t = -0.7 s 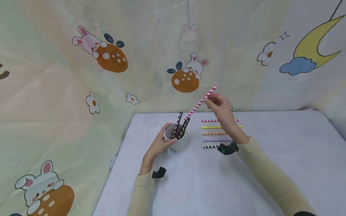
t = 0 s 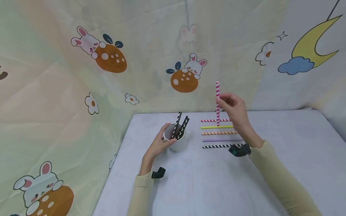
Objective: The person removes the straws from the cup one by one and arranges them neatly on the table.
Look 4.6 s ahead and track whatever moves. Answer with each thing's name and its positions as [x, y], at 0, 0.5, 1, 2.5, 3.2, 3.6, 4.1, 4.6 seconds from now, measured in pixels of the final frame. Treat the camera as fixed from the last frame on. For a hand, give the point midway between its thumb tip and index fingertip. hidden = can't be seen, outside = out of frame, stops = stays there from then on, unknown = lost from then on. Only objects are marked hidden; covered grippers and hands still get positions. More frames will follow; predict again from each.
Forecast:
pink and white striped straw: [218, 104] [215, 116] [216, 133] [227, 153] stops
right hand: [219, 99] [214, 117] [212, 136] [220, 155] [220, 157] [220, 157] [219, 157] [214, 147]

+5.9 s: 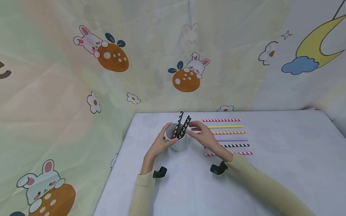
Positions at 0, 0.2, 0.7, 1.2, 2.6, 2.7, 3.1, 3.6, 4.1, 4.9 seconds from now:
thin black straw with fine white pattern: [185, 128] [185, 128] [184, 128] [184, 127] [190, 119] [191, 117] [195, 112] [206, 106] [217, 112] [236, 116]
right hand: [189, 128] [187, 128] [186, 128] [185, 127] [194, 113] [196, 112] [202, 105] [212, 101] [222, 107] [234, 112]

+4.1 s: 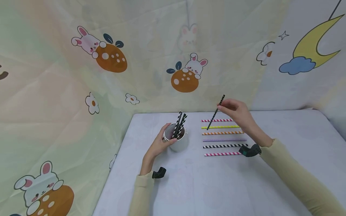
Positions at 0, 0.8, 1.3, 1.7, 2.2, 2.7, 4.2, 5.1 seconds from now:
thin black straw with fine white pattern: [216, 112] [234, 116] [241, 114] [250, 114] [258, 117] [262, 118] stops
right hand: [220, 107] [233, 112] [238, 114] [245, 115] [251, 116] [254, 117] [256, 119] [248, 117]

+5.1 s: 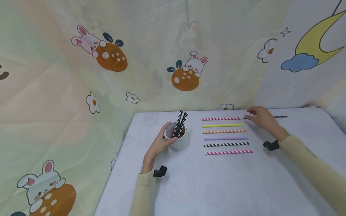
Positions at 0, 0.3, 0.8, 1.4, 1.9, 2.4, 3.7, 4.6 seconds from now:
thin black and white striped straw: [182, 125] [182, 125] [182, 125] [182, 125] [182, 125] [182, 125] [182, 126] [188, 118]
right hand: [249, 115] [241, 113] [225, 115] [209, 120] [198, 122] [188, 123] [185, 123] [192, 112]

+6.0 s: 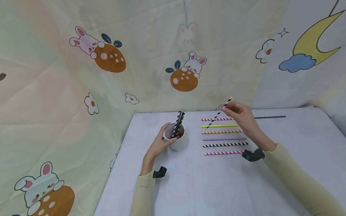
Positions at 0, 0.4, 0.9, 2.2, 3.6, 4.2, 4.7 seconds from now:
thin black and white striped straw: [220, 113] [231, 114] [240, 116] [264, 121] [267, 123] stops
right hand: [224, 109] [235, 111] [241, 114] [256, 123] [258, 124] [257, 125] [246, 118]

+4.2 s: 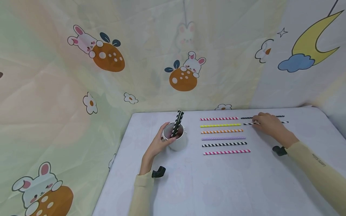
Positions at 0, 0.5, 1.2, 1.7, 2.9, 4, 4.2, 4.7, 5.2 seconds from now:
black straw with white spots: [178, 124] [178, 124] [178, 124] [178, 124] [178, 125] [180, 122] [181, 121] [185, 118] [194, 117]
right hand: [256, 124] [245, 118] [224, 115] [207, 116] [181, 123] [182, 118] [183, 116] [189, 113] [199, 110]

